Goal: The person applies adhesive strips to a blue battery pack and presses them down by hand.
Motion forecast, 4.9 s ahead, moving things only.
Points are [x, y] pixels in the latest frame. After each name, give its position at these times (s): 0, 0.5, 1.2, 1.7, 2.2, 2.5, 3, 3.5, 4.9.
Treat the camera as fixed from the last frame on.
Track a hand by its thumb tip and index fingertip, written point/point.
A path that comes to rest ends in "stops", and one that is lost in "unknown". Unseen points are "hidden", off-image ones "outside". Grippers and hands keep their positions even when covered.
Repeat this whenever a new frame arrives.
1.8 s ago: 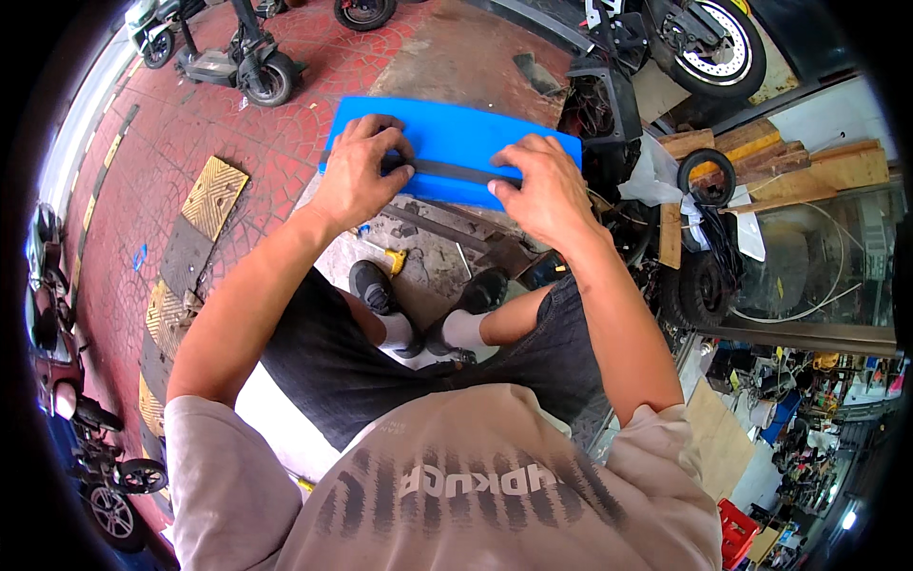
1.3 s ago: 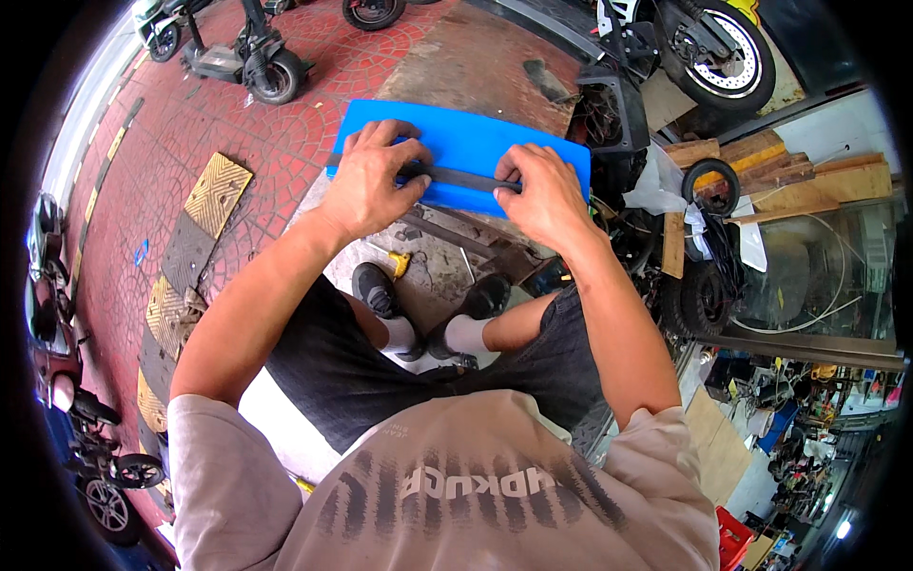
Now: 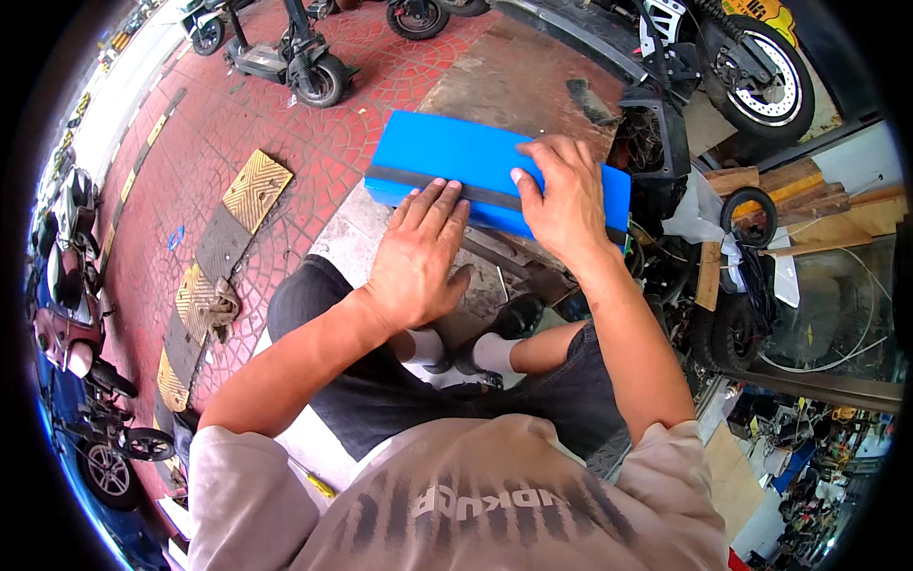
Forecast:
left hand: [458, 269]/[465, 201] [426, 235]/[428, 188] [441, 253]/[447, 192] [472, 234]/[465, 174] [484, 278]/[503, 197] [488, 280]/[498, 194] [544, 212]/[533, 148] [590, 217]/[590, 162] [587, 214]/[585, 160]
right hand: [521, 173]/[527, 151] [469, 173]/[474, 147] [474, 170]/[483, 127] [463, 147]/[497, 109] [509, 159]/[541, 118] [563, 169]/[591, 124] [667, 124]/[670, 112] [745, 1]/outside [785, 42]/[786, 48]

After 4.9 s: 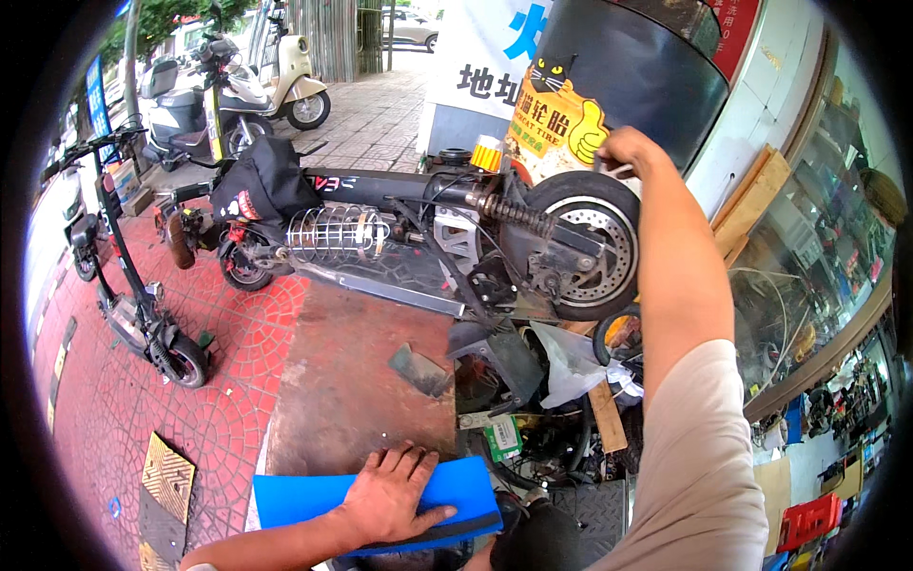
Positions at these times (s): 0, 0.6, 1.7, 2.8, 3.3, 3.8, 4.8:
dark gray adhesive strip: [611, 167] [793, 315] outside [363, 505] stops
left hand: [453, 511]/[431, 455] [430, 486]/[420, 463] [310, 508]/[321, 511] [248, 487]/[243, 485] [257, 489]/[252, 484] [259, 495]/[254, 493] [260, 500]/[255, 499]
right hand: [595, 148]/[597, 153] [823, 240]/[819, 240] [711, 419]/[641, 369] [501, 459]/[506, 457] [491, 455]/[495, 455] [492, 465]/[498, 465] [493, 466]/[500, 467]

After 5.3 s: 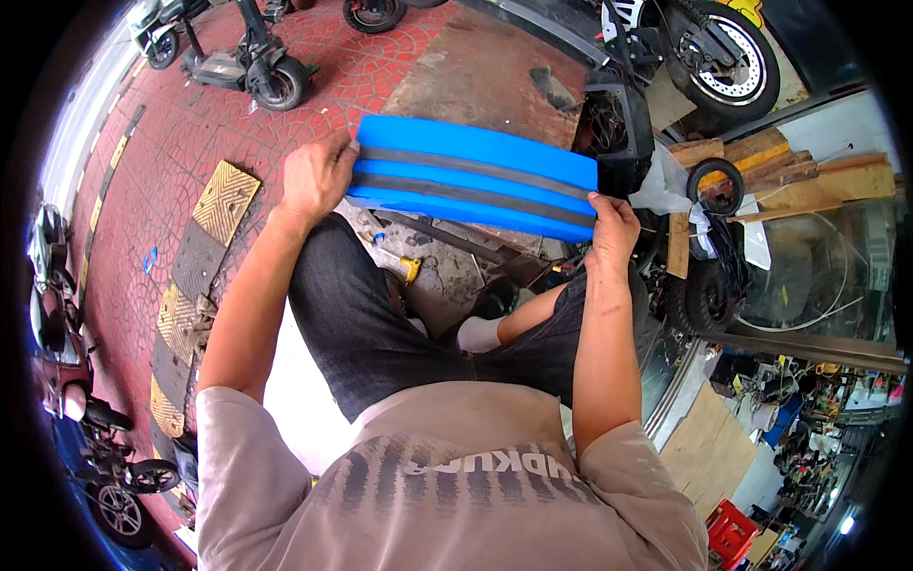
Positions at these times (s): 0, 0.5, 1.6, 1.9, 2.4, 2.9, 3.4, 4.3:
dark gray adhesive strip: [475, 167] [474, 166] [475, 168] [471, 165] [472, 164] [492, 178] stops
left hand: [355, 144]/[346, 146] [352, 145]/[343, 149] [346, 142]/[345, 164] [344, 146]/[351, 183] [337, 143]/[327, 165] [469, 123]/[461, 111] [527, 155]/[507, 121] [527, 170]/[501, 133]
right hand: [594, 192]/[598, 198] [594, 195]/[598, 198] [592, 196]/[599, 194] [595, 194]/[585, 188] [588, 191]/[579, 189] [501, 120]/[518, 121] [553, 133]/[570, 123] [708, 71]/[704, 68]

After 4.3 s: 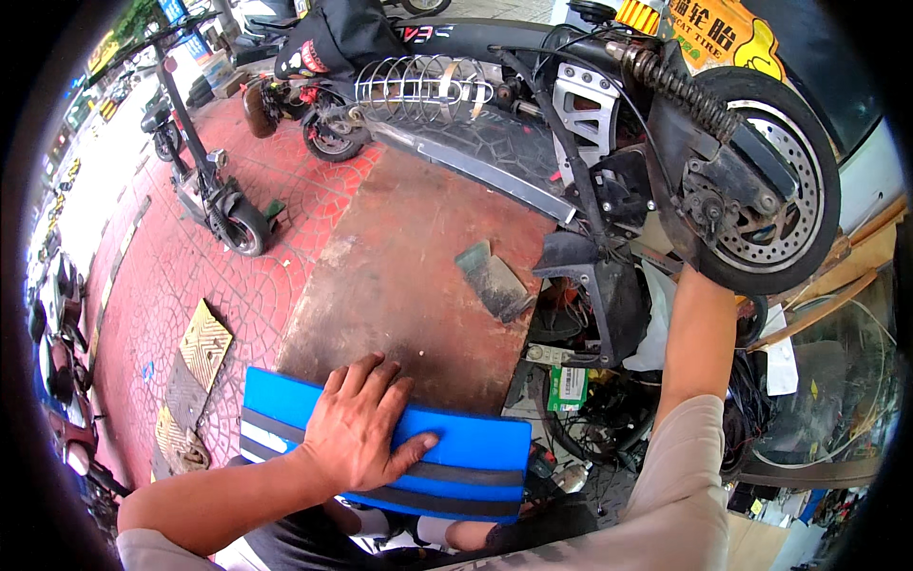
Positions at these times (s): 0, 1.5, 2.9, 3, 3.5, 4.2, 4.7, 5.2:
dark gray adhesive strip: hidden [817, 299] outside outside [278, 414] [197, 391] [206, 406] [142, 463]
left hand: [433, 439]/[405, 380] [424, 435]/[404, 385] [171, 503]/[182, 489] [132, 514]/[150, 488] unknown
right hand: [719, 168]/[714, 162] [851, 280]/[845, 267] [429, 556]/[458, 417] [438, 542]/[462, 421] [467, 469]/[470, 447] [385, 433]/[404, 411] [484, 482]/[467, 449] [396, 489]/[388, 465]

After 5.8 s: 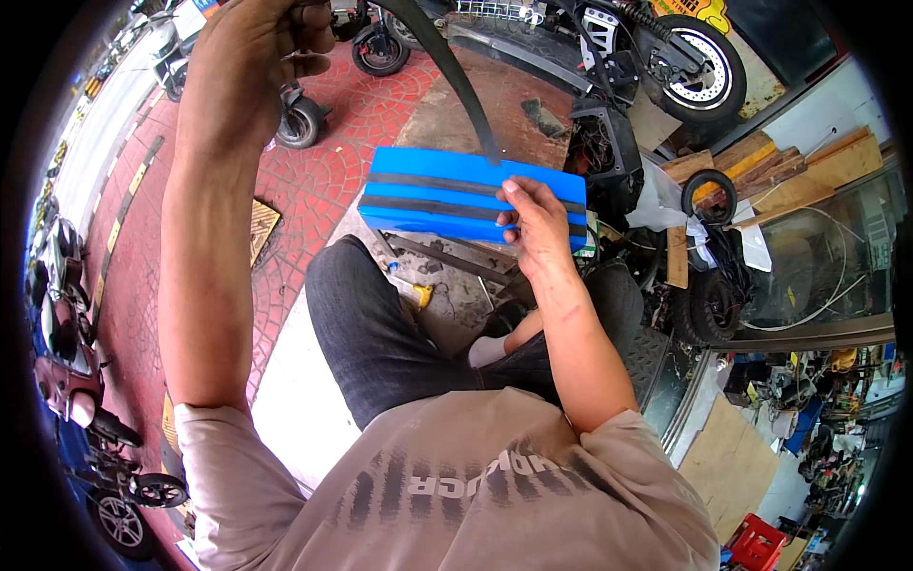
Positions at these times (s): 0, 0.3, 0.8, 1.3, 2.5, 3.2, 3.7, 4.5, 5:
dark gray adhesive strip: [445, 60] [459, 58] [451, 59] [464, 141] [476, 167] stops
left hand: outside outside outside [341, 127]/[342, 138] [367, 153]/[368, 154] [367, 154]/[369, 160] stops
right hand: [509, 182]/[510, 184] [502, 177]/[501, 181] [525, 157]/[521, 168] [596, 164]/[597, 173] [580, 188]/[584, 191] [581, 187]/[587, 191] stops

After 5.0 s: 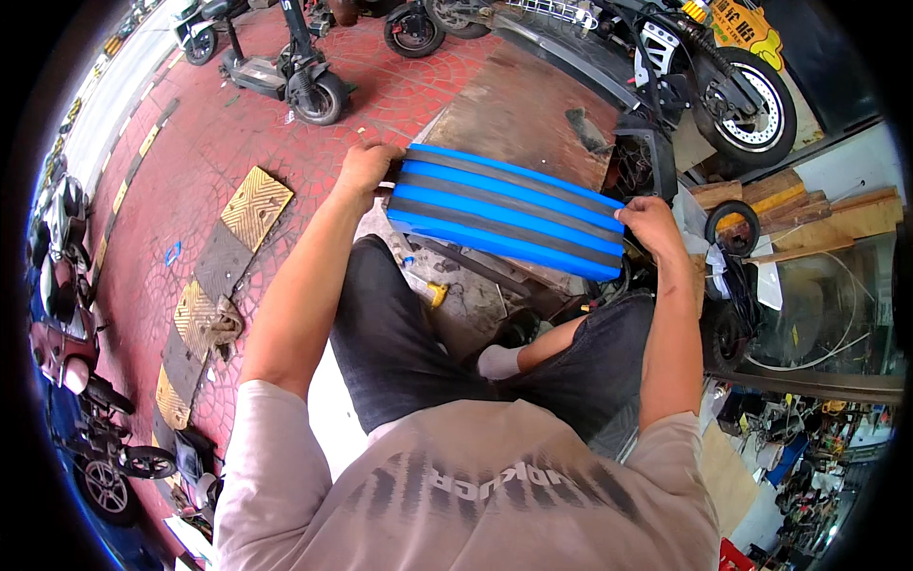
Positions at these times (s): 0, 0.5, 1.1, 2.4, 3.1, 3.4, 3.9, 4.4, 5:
dark gray adhesive strip: [514, 177] [511, 181] [516, 182] [610, 209] stops
left hand: [402, 149]/[402, 153] [394, 163]/[395, 174] [444, 122]/[427, 100] [610, 182]/[576, 162] [608, 176]/[568, 155] [605, 173]/[568, 157] [607, 175]/[570, 169] stops
right hand: [618, 212]/[625, 218] [615, 218]/[633, 217] [622, 209]/[644, 204] [708, 272]/[669, 251] [665, 280]/[623, 252] [660, 284]/[624, 255] [652, 291]/[628, 258] [649, 294]/[620, 268] [657, 293]/[618, 272]

